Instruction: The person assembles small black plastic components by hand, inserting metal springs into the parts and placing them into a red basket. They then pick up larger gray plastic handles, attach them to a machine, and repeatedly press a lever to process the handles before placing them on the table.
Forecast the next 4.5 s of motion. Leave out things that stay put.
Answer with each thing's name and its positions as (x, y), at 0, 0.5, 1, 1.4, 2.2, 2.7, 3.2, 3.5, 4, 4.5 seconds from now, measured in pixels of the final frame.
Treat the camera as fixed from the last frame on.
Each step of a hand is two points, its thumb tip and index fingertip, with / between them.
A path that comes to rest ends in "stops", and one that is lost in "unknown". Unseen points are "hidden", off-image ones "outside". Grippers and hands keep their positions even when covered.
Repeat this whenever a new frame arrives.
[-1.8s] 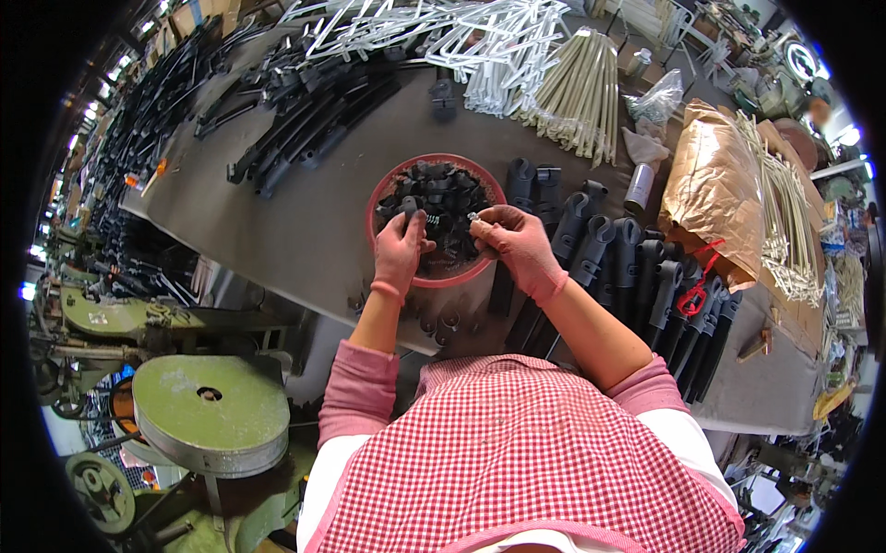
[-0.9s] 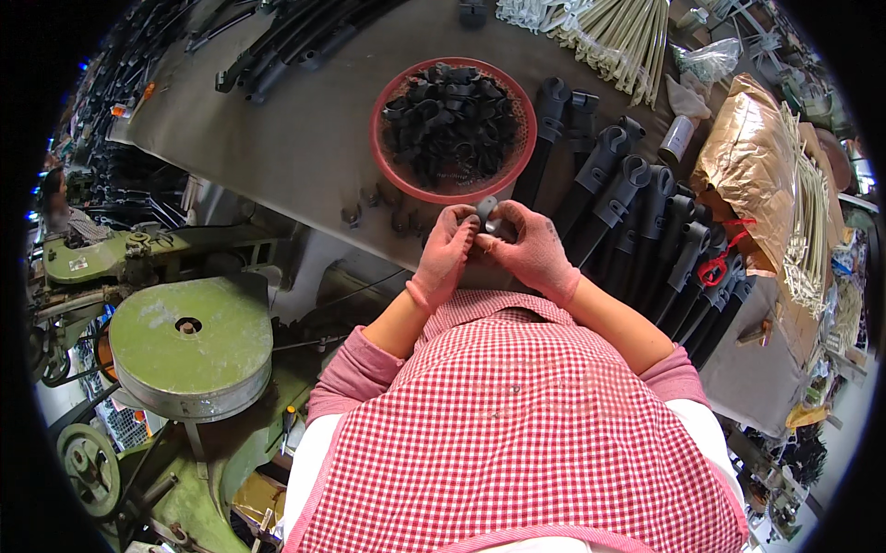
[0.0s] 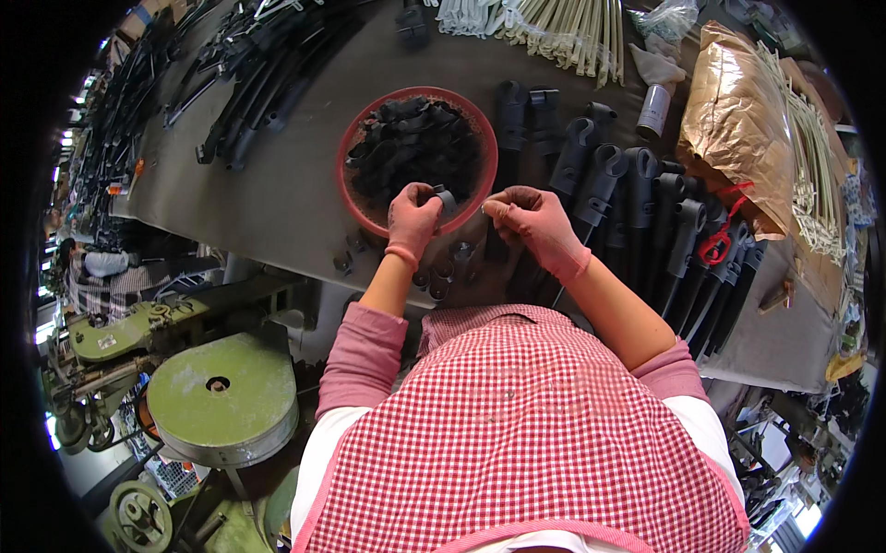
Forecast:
black tube with gray plastic handle joint: (507, 159) (507, 159) (507, 159) (507, 159) (507, 159) (507, 159) (507, 159) (507, 159) (560, 166) (457, 315)
small black plastic clip: hidden hidden hidden hidden (442, 174) (422, 182) (512, 222) (623, 219) (519, 269) (416, 317)
small metal spring: (486, 205) (492, 215) (568, 238) (538, 221) (485, 203) (450, 189) hidden hidden hidden hidden
left hand: (435, 200)/(435, 190) (451, 211)/(445, 203) (469, 179)/(464, 174) (464, 186)/(461, 177) (439, 180)/(448, 177) (425, 194)/(443, 194) (499, 229)/(503, 224) (516, 210)/(499, 187) (558, 235)/(531, 214) (512, 385)/(467, 359)
right hand: (493, 203)/(487, 205) (502, 213)/(494, 210) (573, 235)/(566, 233) (547, 220)/(538, 218) (495, 206)/(486, 199) (457, 197)/(455, 186) (508, 250)/(513, 226) (603, 240)/(607, 220) (655, 145)/(640, 138) (447, 298)/(435, 311)

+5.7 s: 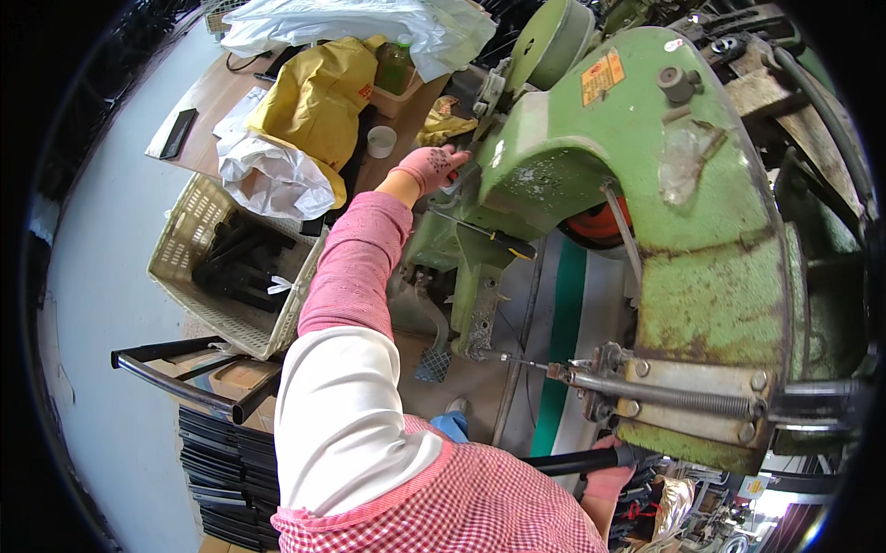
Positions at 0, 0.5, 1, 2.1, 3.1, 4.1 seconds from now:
black tube with gray plastic handle joint: (588, 460) (612, 420) (634, 406) (575, 459) (576, 459) (569, 407)
left hand: (446, 178)/(468, 154) (374, 215)/(373, 213) (302, 133)/(307, 110) (295, 169)/(295, 170) (296, 178)/(296, 181) (283, 167)/(288, 167)
right hand: (636, 447)/(629, 441) (643, 409)/(639, 405) (633, 393)/(630, 396) (630, 440)/(623, 433) (630, 437)/(623, 426) (625, 387)/(618, 372)

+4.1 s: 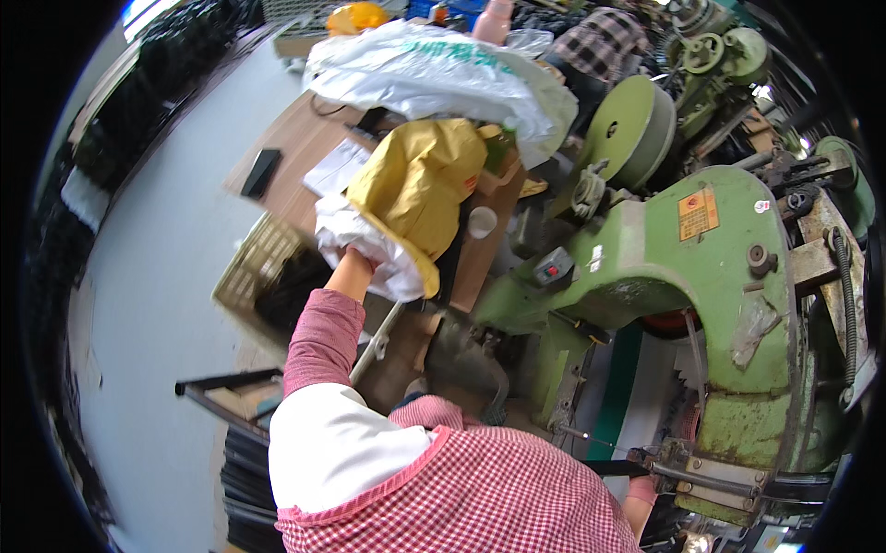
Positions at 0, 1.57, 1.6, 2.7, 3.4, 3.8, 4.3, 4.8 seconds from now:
black tube with gray plastic handle joint: (616, 469) (675, 453) (678, 453) (636, 467) (595, 454) (587, 443) (582, 437) (561, 431)
small black plastic clip: hidden hidden hidden (639, 494) (610, 456) (610, 435) (602, 423) (586, 417)
right hand: (666, 453)/(662, 440) (693, 451)/(691, 445) (698, 451)/(695, 443) (644, 502)/(637, 489) (618, 467)/(610, 462) (618, 443)/(617, 440) (613, 429)/(609, 431) (594, 425)/(584, 426)

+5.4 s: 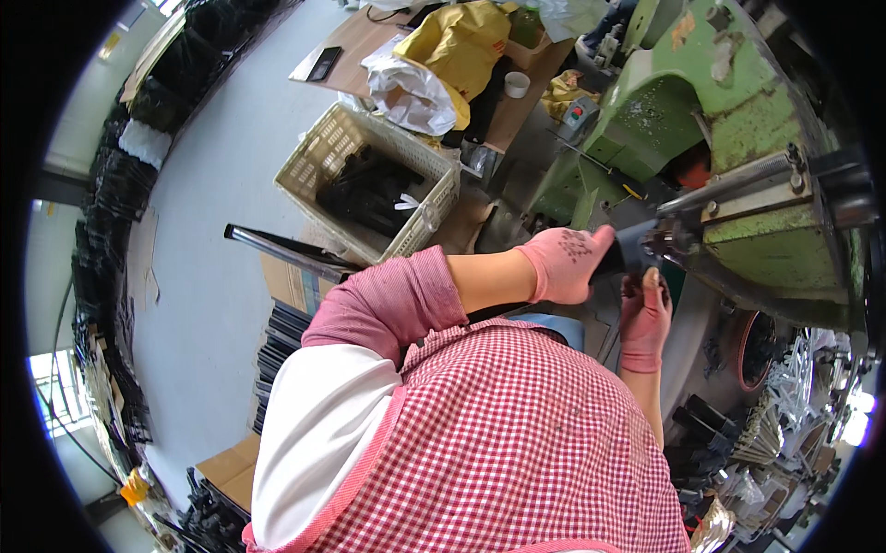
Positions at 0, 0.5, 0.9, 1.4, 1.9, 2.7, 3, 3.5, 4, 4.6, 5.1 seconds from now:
black tube with gray plastic handle joint: (609, 257) (406, 312) (381, 229) hidden hidden hidden hidden hidden hidden hidden hidden
black tube with gray plastic handle joint: hidden hidden (717, 418) (719, 417) (754, 350) (731, 373) (690, 343) (659, 337) (638, 295) (594, 288) (591, 287)
small black plastic clip: hidden hidden (711, 355) (711, 355) (711, 355) (756, 281) (694, 338) (640, 301) (622, 253) (602, 240) (607, 245)
left hand: (581, 292)/(587, 248) (427, 320)/(427, 321) (360, 245)/(357, 241) (643, 361)/(646, 354) (711, 340)/(708, 321) (646, 358)/(676, 299) (618, 334)/(628, 278) (598, 336)/(601, 277) (585, 294)/(586, 237) (569, 288)/(555, 235) (583, 291)/(562, 248)
right hand: (653, 278)/(651, 276) (587, 332)/(582, 335) (626, 376)/(621, 379) (695, 392)/(693, 391) (702, 351)/(702, 357) (752, 300)/(754, 280) (699, 337)/(695, 323) (649, 315)/(649, 315) (629, 260)/(635, 259) (614, 250)/(609, 254) (622, 255)/(617, 251)

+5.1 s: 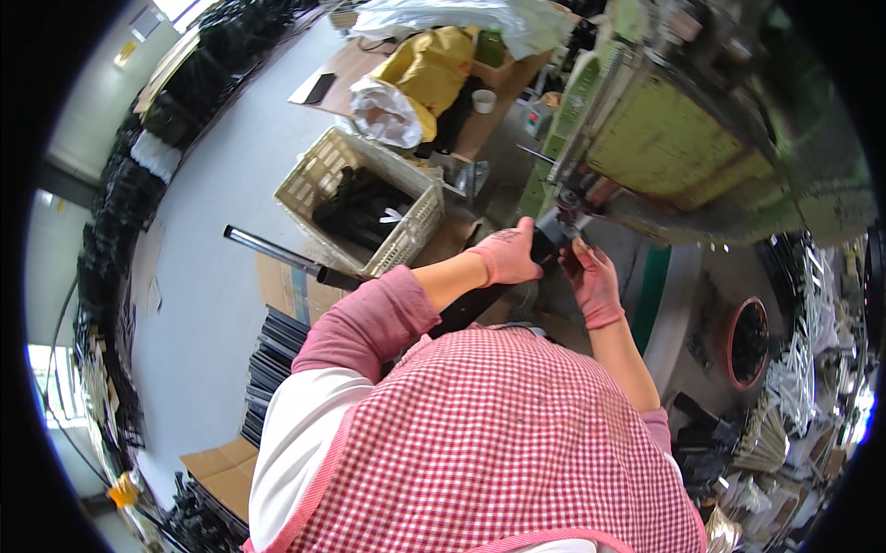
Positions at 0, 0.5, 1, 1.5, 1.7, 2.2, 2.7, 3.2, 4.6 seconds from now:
black tube with gray plastic handle joint: (533, 252) (450, 313) (381, 237) hidden hidden hidden hidden hidden hidden
black tube with gray plastic handle joint: hidden hidden (706, 400) (714, 372) (715, 313) (690, 299) (667, 305) (608, 294) (543, 246)
small black plastic clip: (683, 348) (683, 348) (683, 348) (683, 348) (683, 348) (684, 353) (642, 311) (609, 296) (548, 217)
left hand: (539, 272)/(522, 233) (467, 335)/(472, 309) (407, 271)/(407, 265) (682, 363)/(686, 341) (697, 321)/(694, 308) (661, 312)/(657, 271) (632, 321)/(631, 267) (583, 318)/(579, 266) (540, 268)/(515, 217)
right hand: (582, 241)/(578, 240) (568, 329)/(565, 331) (684, 392)/(682, 408) (660, 378)/(664, 379) (682, 355)/(681, 355) (694, 350)/(701, 346) (674, 326)/(669, 313) (645, 302)/(639, 315) (570, 225)/(569, 224)

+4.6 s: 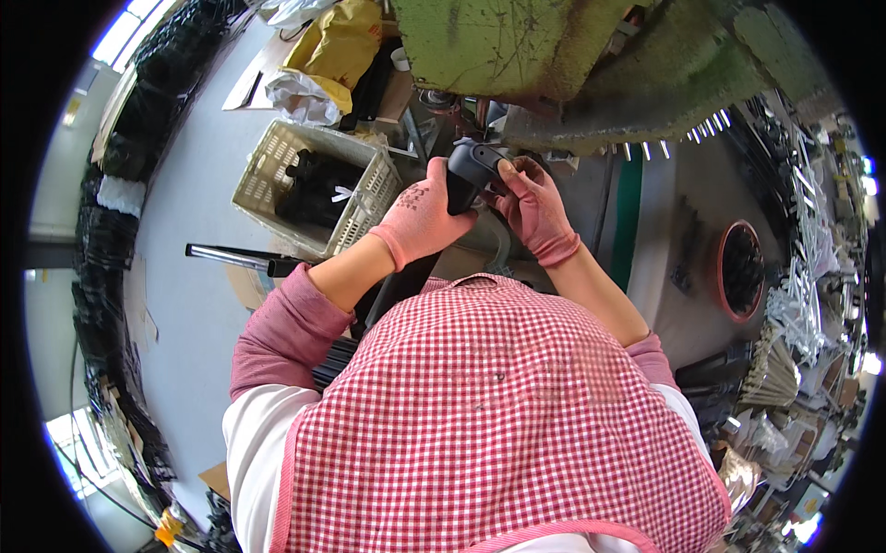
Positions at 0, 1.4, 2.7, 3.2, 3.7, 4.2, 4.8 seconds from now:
black tube with gray plastic handle joint: (457, 194) (433, 267) hidden hidden hidden hidden hidden
black tube with gray plastic handle joint: hidden hidden (737, 314) (697, 221) (641, 228) (564, 250) (509, 226)
small black plastic clip: (490, 163) (452, 247) hidden hidden hidden hidden hidden
small black plastic clip: (689, 280) (689, 280) (689, 280) (669, 264) (628, 248) (601, 150) (525, 221)
left hand: (472, 218)/(440, 167) (439, 295)/(445, 266) (674, 285)/(685, 253) (631, 224)/(630, 170) (572, 245)/(569, 190) (526, 272)/(519, 223) (504, 253)/(483, 211)
right hand: (504, 168)/(504, 167) (514, 264)/(515, 270) (656, 335)/(664, 319) (666, 263)/(671, 262) (631, 262)/(622, 252) (612, 157)/(604, 140) (543, 233)/(547, 232)

